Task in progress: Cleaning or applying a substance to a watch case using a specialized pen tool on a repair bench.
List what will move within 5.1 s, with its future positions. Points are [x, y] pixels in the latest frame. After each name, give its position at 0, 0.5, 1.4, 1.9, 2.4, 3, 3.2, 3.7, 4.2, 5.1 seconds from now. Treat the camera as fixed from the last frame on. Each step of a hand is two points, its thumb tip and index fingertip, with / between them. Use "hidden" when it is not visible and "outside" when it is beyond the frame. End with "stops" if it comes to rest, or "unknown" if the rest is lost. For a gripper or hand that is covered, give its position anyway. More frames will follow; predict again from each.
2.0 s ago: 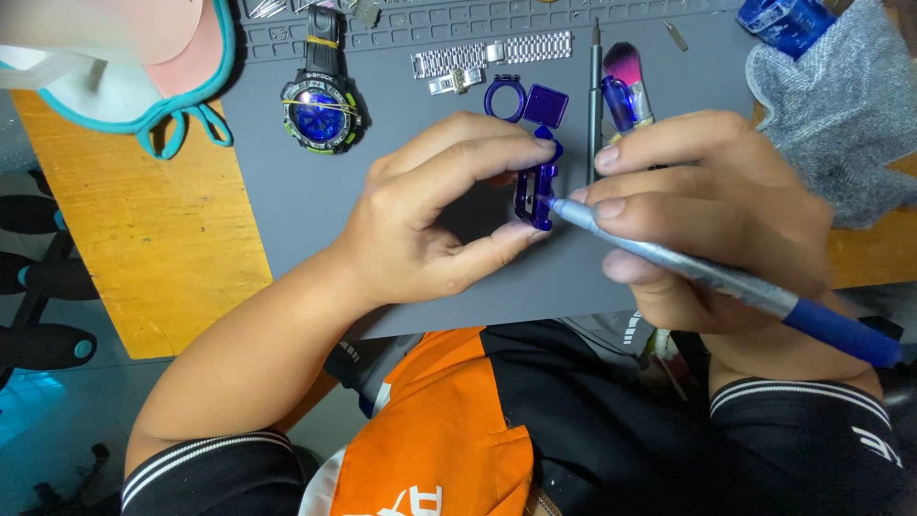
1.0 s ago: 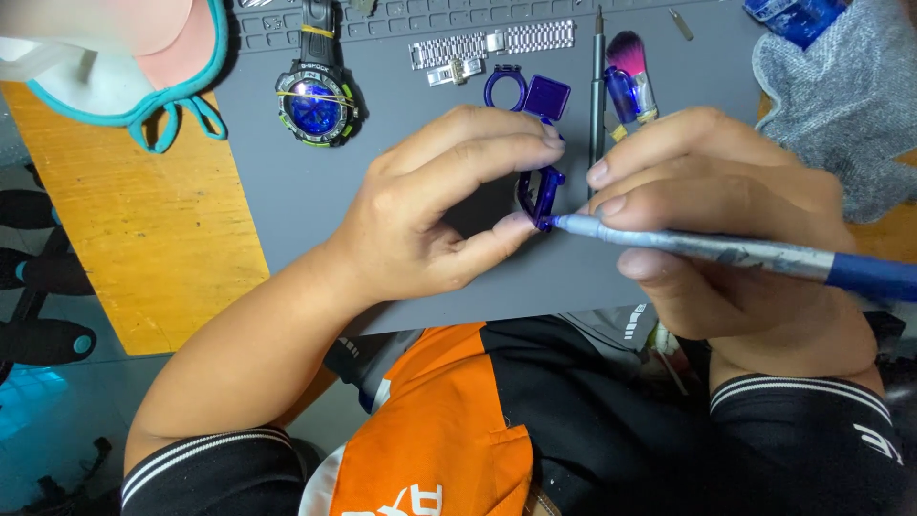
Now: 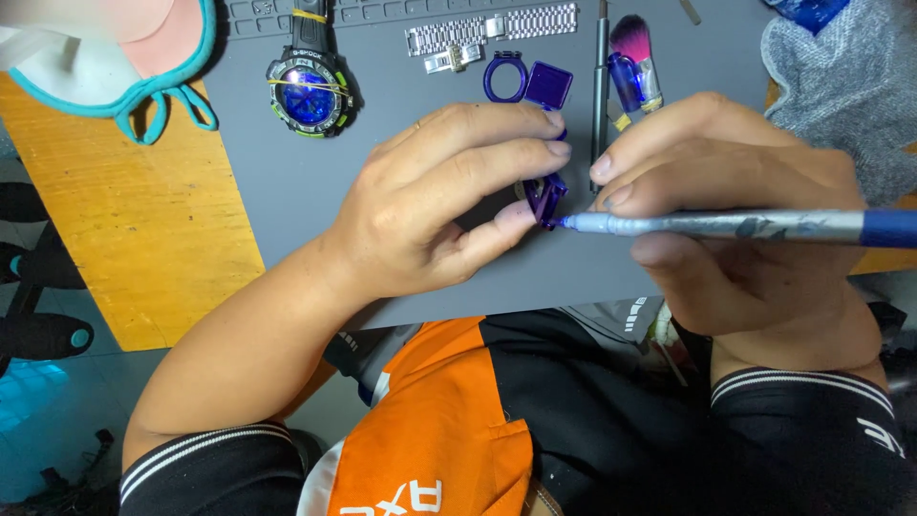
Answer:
purple rectangular watch case: [545, 192] [540, 185] [539, 227] [531, 218] [525, 170] [509, 173] [515, 172] [512, 173] [509, 170] [504, 181]
blue and silver marker pen: [748, 225] [741, 256] [767, 255] [770, 258] [769, 249] [735, 258] [702, 268] [691, 269] [687, 278] [667, 276]
left hand: [536, 201]/[555, 155] [549, 223]/[546, 144] [513, 260]/[576, 181] [493, 235]/[566, 177] [506, 168]/[569, 143] [505, 168]/[573, 149] [511, 165]/[575, 157] [508, 165]/[573, 157] [504, 163]/[568, 150] [506, 172]/[569, 160]
right hand: [633, 241]/[617, 207] [630, 273]/[628, 194] [672, 271]/[657, 197] [667, 266]/[677, 200] [691, 254]/[680, 188] [639, 263]/[637, 186] [611, 263]/[601, 197] [602, 266]/[585, 201] [585, 269]/[573, 211] [578, 265]/[561, 210]

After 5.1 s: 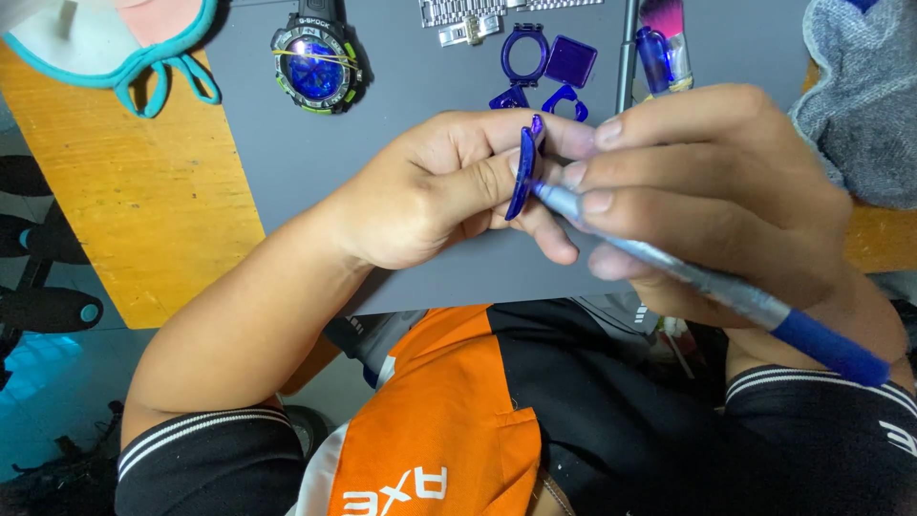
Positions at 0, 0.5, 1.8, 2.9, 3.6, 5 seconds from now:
purple rectangular watch case: [526, 169] [529, 182] [533, 198] [537, 191] [539, 187] [540, 176]
blue and silver marker pen: [708, 281] [725, 287] [739, 300] [744, 291] [750, 291] [735, 292]
left hand: [529, 161]/[596, 147] [531, 172]/[597, 167] [538, 186]/[600, 193] [539, 177]/[600, 178] [536, 173]/[595, 174] [532, 164]/[590, 160]
right hand: [607, 265]/[590, 204] [622, 284]/[597, 211] [629, 296]/[618, 221] [646, 295]/[628, 199] [652, 276]/[636, 201] [618, 286]/[605, 212]

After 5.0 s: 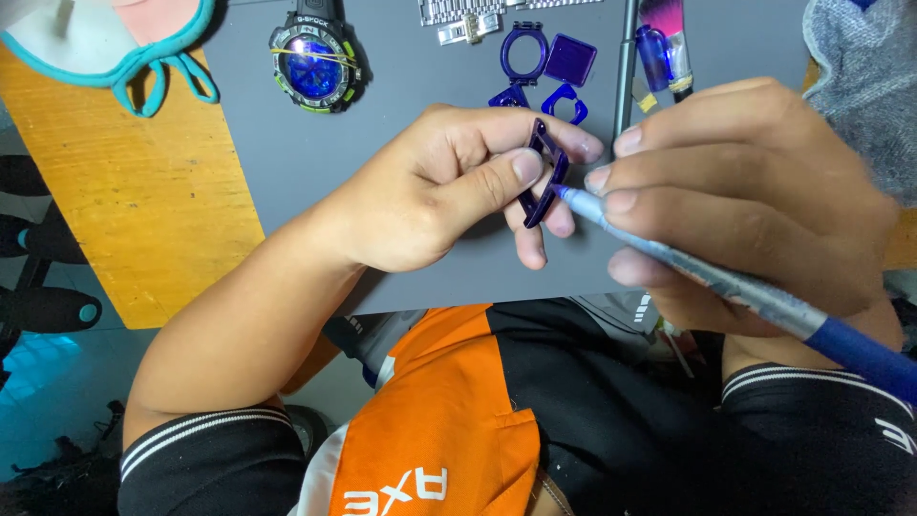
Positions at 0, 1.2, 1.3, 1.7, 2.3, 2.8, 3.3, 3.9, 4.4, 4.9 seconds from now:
purple rectangular watch case: [545, 173] [540, 160] [542, 161] [545, 157] [542, 141] [549, 161] [545, 163] [555, 163] [574, 161] [567, 176]
blue and silver marker pen: [742, 290] [737, 280] [733, 286] [739, 274] [772, 218] [661, 174] [646, 172] [649, 170] [680, 164] [674, 175]
left hand: [538, 161]/[595, 158] [531, 145]/[589, 143] [533, 144]/[590, 143] [534, 142]/[592, 140] [531, 132]/[589, 120] [543, 146]/[598, 144] [541, 145]/[595, 143] [548, 161]/[583, 177] [561, 215]/[584, 65] [563, 214]/[569, 99]
right hand: [624, 284]/[611, 209] [629, 274]/[613, 196] [618, 273]/[607, 204] [632, 268]/[617, 191] [701, 157]/[695, 168] [531, 232]/[607, 136] [529, 224]/[592, 129] [532, 216]/[596, 132] [552, 215]/[630, 144] [553, 230]/[623, 161]

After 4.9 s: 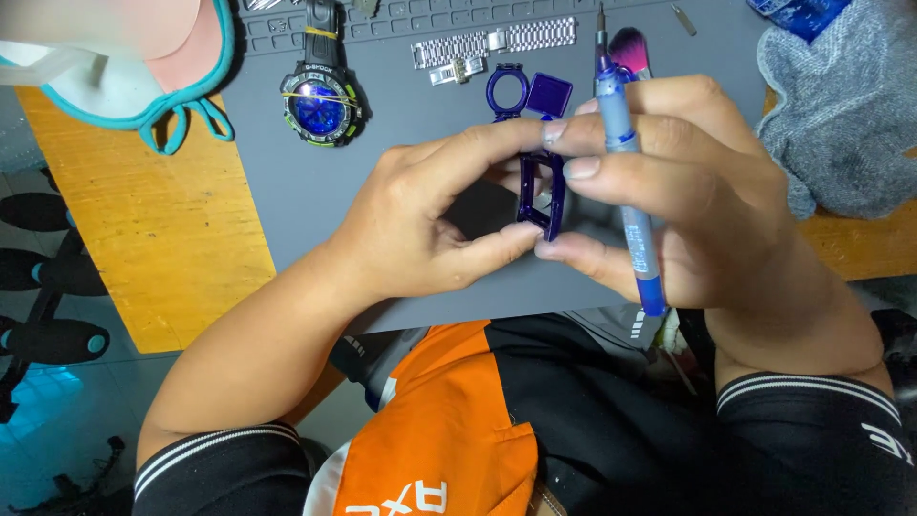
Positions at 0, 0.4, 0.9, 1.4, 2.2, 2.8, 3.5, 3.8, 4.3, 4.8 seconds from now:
purple rectangular watch case: [542, 193] [536, 188] [535, 176] [537, 175] [532, 171] [531, 171] [534, 179] [520, 168] [496, 164] [514, 135]
blue and silver marker pen: [629, 189] [758, 270] [740, 272] [752, 265] [763, 260] [773, 255] [773, 249] [794, 232] [787, 227] [746, 231]
left hand: [541, 227]/[539, 129] [539, 221]/[542, 135] [536, 209]/[537, 116] [538, 210]/[538, 113] [531, 209]/[536, 113] [528, 207]/[533, 107] [533, 219]/[546, 110] [533, 237]/[555, 114] [491, 234]/[559, 142] [545, 191]/[515, 96]
right hand: [533, 240]/[584, 178] [671, 280]/[645, 210] [637, 257]/[625, 215] [636, 246]/[623, 217] [647, 253]/[629, 216] [653, 237]/[636, 210] [669, 252]/[641, 241] [723, 253]/[696, 186] [745, 249]/[707, 181] [642, 226]/[639, 177]

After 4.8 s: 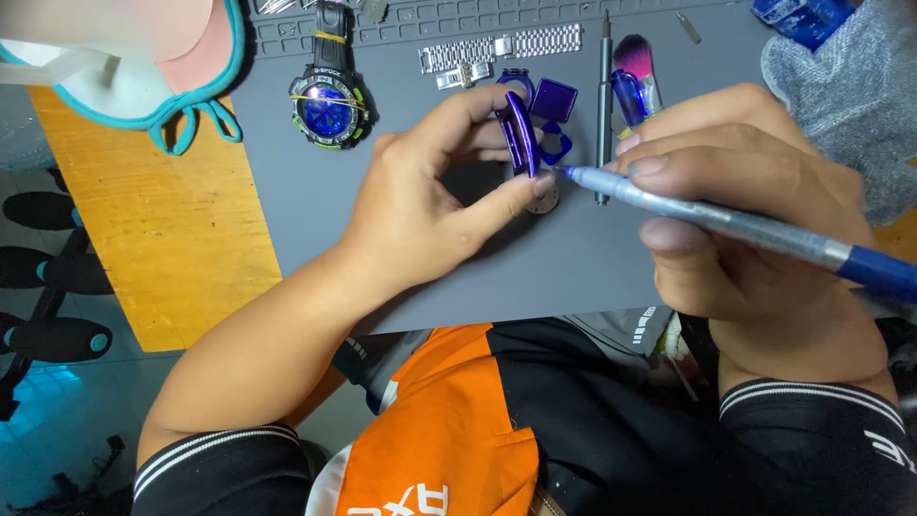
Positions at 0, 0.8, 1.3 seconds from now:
blue and silver marker pen: [748, 229] [716, 228] [716, 228]
left hand: [549, 191]/[519, 96] [525, 181]/[512, 89] [521, 177]/[507, 89]
right hand: [645, 223]/[642, 176] [609, 227]/[597, 187] [609, 232]/[600, 193]

